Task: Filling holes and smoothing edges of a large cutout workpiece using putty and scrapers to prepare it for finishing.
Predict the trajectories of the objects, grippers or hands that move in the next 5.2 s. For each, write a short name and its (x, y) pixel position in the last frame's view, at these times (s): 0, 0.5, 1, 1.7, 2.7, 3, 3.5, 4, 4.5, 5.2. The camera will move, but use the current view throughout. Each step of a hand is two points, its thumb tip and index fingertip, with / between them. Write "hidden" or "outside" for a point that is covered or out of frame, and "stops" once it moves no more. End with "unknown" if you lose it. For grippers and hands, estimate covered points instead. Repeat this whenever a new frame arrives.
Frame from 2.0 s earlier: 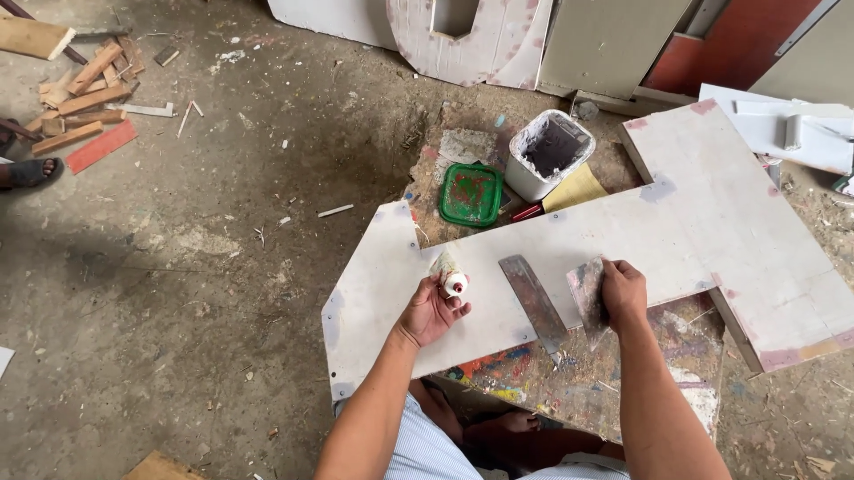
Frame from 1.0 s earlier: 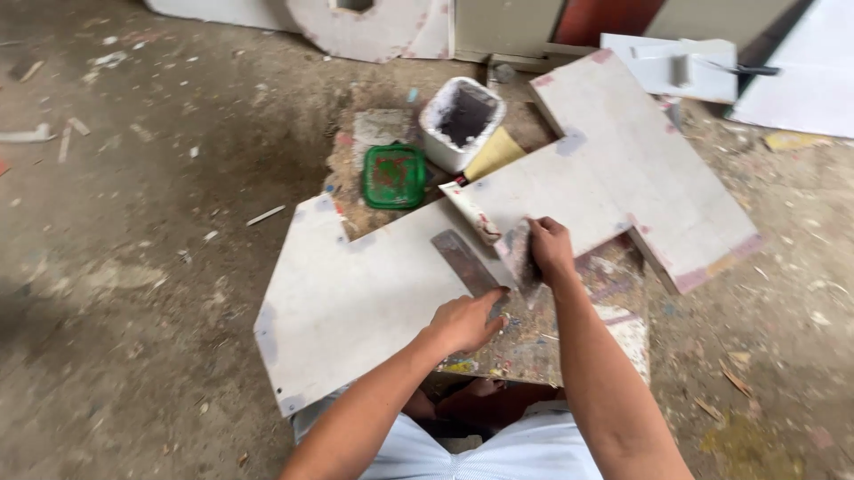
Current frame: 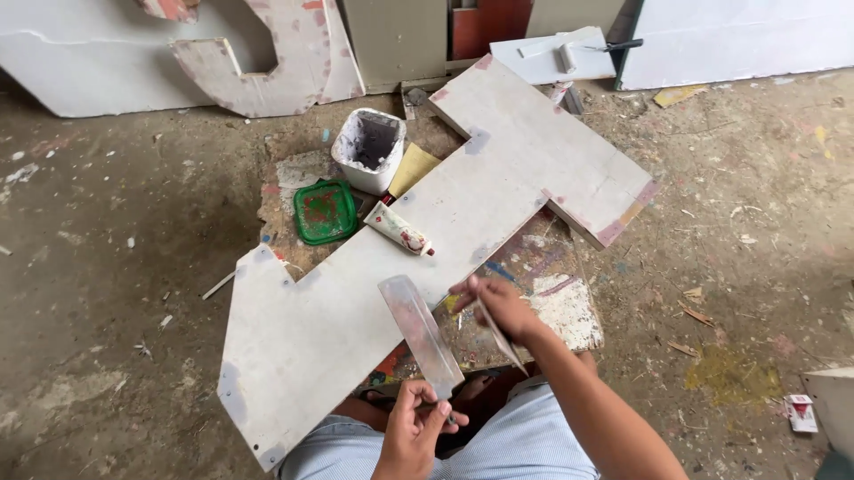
long narrow metal scraper: (420, 333) (436, 374) (377, 360) (411, 353) (310, 185) (366, 141) (380, 130) hidden hidden (386, 121)
wide stained metal scraper: (499, 333) (486, 415) (524, 454) (505, 399) (463, 244) (458, 247) (454, 252) stops
left hand: (446, 401)/(434, 401) (416, 366)/(419, 347) (359, 325)/(382, 333) (416, 333)/(391, 323) (328, 216)/(317, 191) (331, 142)/(335, 152) (351, 135)/(354, 139) (376, 136)/(371, 144) stops
right hand: (470, 278)/(451, 293) (439, 346)/(437, 369) (461, 403)/(478, 420) (482, 354)/(473, 378) (466, 187)/(461, 222) (462, 188)/(458, 220) (457, 191)/(451, 223) stops

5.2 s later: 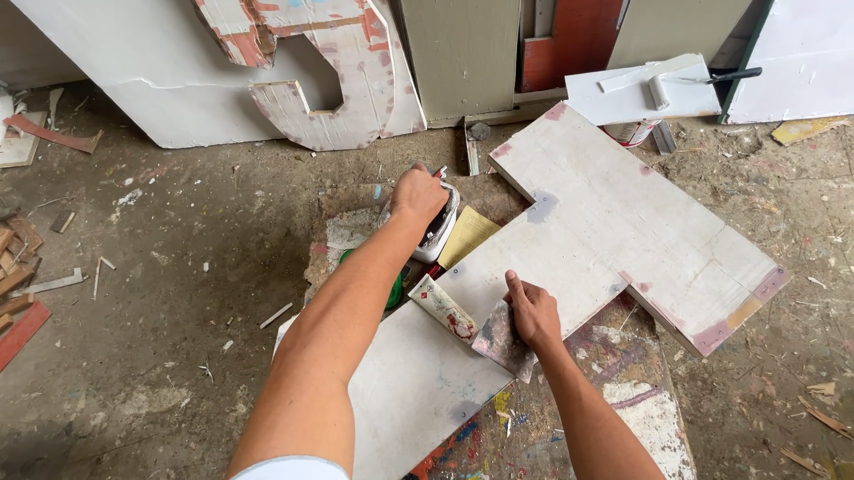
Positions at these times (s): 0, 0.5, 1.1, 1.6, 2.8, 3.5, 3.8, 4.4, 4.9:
long narrow metal scraper: (439, 177) (436, 176) (424, 190) (414, 202) outside outside outside outside outside
wide stained metal scraper: (503, 339) (507, 339) (508, 339) (508, 335) (525, 318) outside outside (521, 470) (520, 465)
left hand: (426, 192)/(422, 199) (428, 190)/(427, 200) (426, 192)/(428, 197) (401, 172)/(407, 175) outside outside outside outside outside
right hand: (508, 270)/(501, 302) (508, 272)/(504, 301) (507, 271)/(505, 300) (506, 269)/(504, 298) (521, 305)/(504, 299) outside/(497, 471) (524, 479)/(524, 453) (541, 466)/(540, 439) (540, 462)/(538, 428)

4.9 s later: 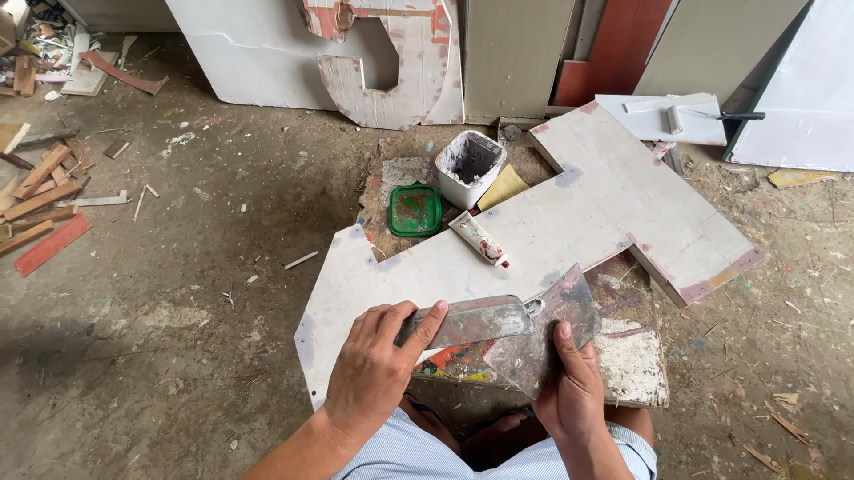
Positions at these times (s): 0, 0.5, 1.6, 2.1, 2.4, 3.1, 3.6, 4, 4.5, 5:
long narrow metal scraper: (467, 323) (446, 322) (501, 363) (506, 354) (509, 354) (497, 349) (467, 359) (468, 380) (470, 386) (468, 397)
wide stained metal scraper: (543, 333) (558, 327) (599, 329) (586, 340) (574, 338) (545, 343) (585, 356) (543, 337) (542, 341) (533, 349)
left hand: (403, 331)/(441, 301) (389, 338)/(424, 305) (488, 379)/(491, 396) (503, 374)/(513, 376) (509, 372)/(516, 379) (500, 366)/(491, 394) (464, 367)/(477, 393) (471, 383)/(473, 417) (475, 386)/(471, 421) (477, 387)/(473, 425)
right hand: (562, 326)/(561, 309) (581, 325)/(569, 304) (615, 347)/(625, 321) (589, 361)/(603, 346) (568, 358)/(564, 335) (536, 368)/(550, 390) (602, 350)/(595, 338) (557, 328)/(566, 316) (554, 332)/(565, 320) (539, 345)/(549, 330)

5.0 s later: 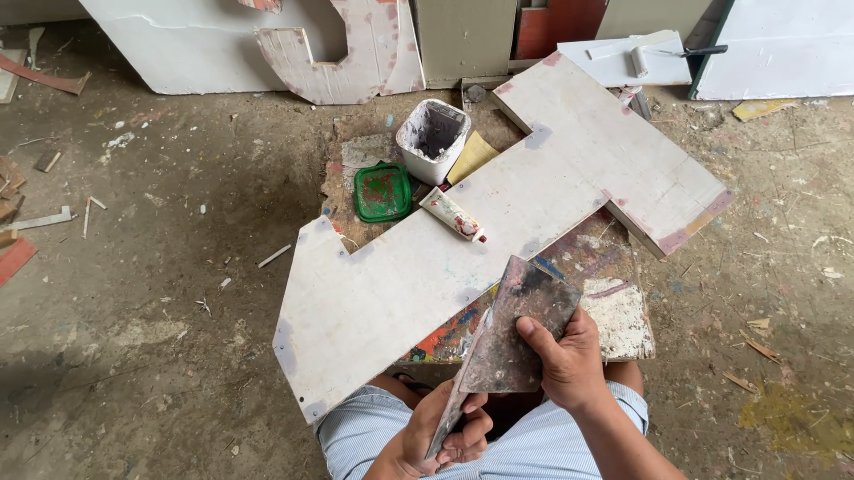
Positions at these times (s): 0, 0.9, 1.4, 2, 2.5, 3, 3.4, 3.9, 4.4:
long narrow metal scraper: (458, 387) (454, 412) (444, 414) (446, 390) (457, 378) (456, 379) (477, 387) (471, 380) (469, 374)
wide stained metal scraper: (519, 327) (572, 401) (560, 403) (565, 341) (596, 338) (541, 297) (595, 351) (591, 364) (570, 371)
left hand: (466, 376)/(466, 415) (436, 412)/(451, 404) (427, 411)/(442, 404) (428, 392)/(441, 407) (439, 377)/(442, 382) (454, 364)/(458, 404) (458, 390)/(430, 405) (454, 384)/(415, 391) (453, 381)/(420, 388)
right hand: (524, 323)/(533, 305) (566, 385)/(541, 341) (556, 389)/(543, 362) (569, 340)/(572, 306) (595, 334)/(604, 303) (554, 289)/(573, 266) (598, 341)/(594, 303) (594, 373)/(585, 336) (568, 374)/(564, 340)

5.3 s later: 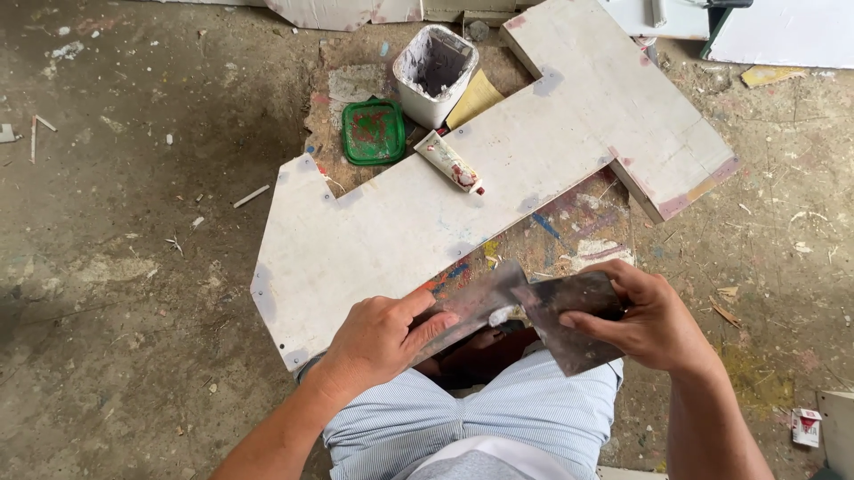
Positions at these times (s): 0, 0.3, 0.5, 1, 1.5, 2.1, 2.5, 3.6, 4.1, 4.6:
long narrow metal scraper: (467, 308) (493, 306) (502, 304) (534, 299) (560, 303) (553, 297) (577, 302) (574, 370) (532, 326) (413, 274)
wide stained metal scraper: (571, 320) (579, 295) (580, 301) (635, 272) (623, 295) (606, 346) (665, 283) (682, 276) (618, 276) (574, 296)
left hand: (448, 321)/(416, 323) (467, 321)/(444, 329) (478, 314)/(466, 332) (530, 288)/(536, 275) (564, 295)/(563, 281) (552, 285)/(551, 283) (570, 290)/(569, 286) (557, 347)/(547, 332) (526, 305)/(513, 314) (408, 272)/(410, 265)
right hand: (572, 323)/(577, 291) (599, 276)/(581, 250) (600, 281)/(576, 268) (678, 295)/(692, 266) (632, 303)/(614, 278) (606, 327)/(577, 309) (702, 310)/(697, 267) (652, 250)/(636, 261) (629, 275)/(630, 272) (594, 281)/(582, 267)

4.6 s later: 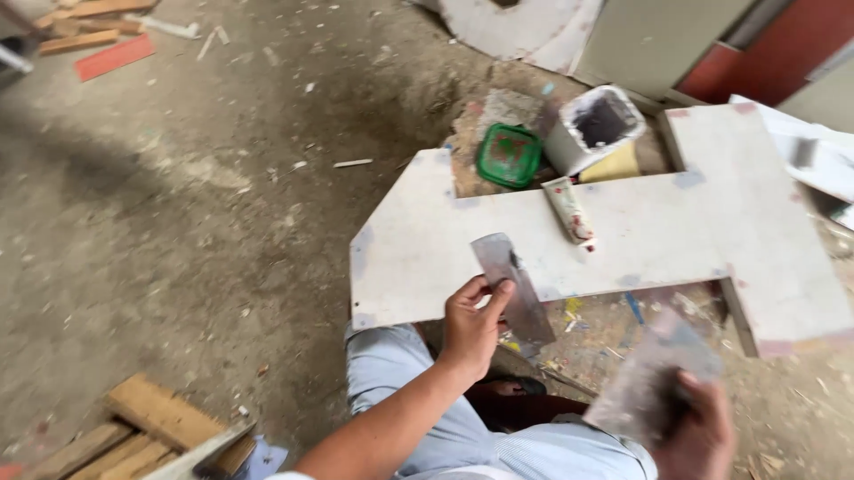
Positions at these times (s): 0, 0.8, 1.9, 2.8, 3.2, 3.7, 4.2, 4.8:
long narrow metal scraper: (514, 291) (530, 309) (545, 323) (552, 298) (532, 311) (554, 316) (516, 290) (477, 281)
wide stained metal scraper: (654, 380) (559, 366) (601, 388) (593, 379) (652, 335) (622, 313) (599, 363) (617, 328)
left hand: (512, 286)/(512, 281) (532, 324)/(534, 304) (545, 313)/(536, 322) (555, 315)/(540, 321) (531, 300)/(514, 314) (554, 304)/(538, 316) (512, 276)/(506, 283) (477, 262)/(479, 265)
right hand: (684, 375)/(672, 357) (580, 345)/(575, 335) (618, 378)/(600, 388) (611, 348)/(601, 350) (700, 325)/(683, 295) (648, 319)/(629, 320) (616, 365)/(598, 345) (604, 271)/(606, 261)

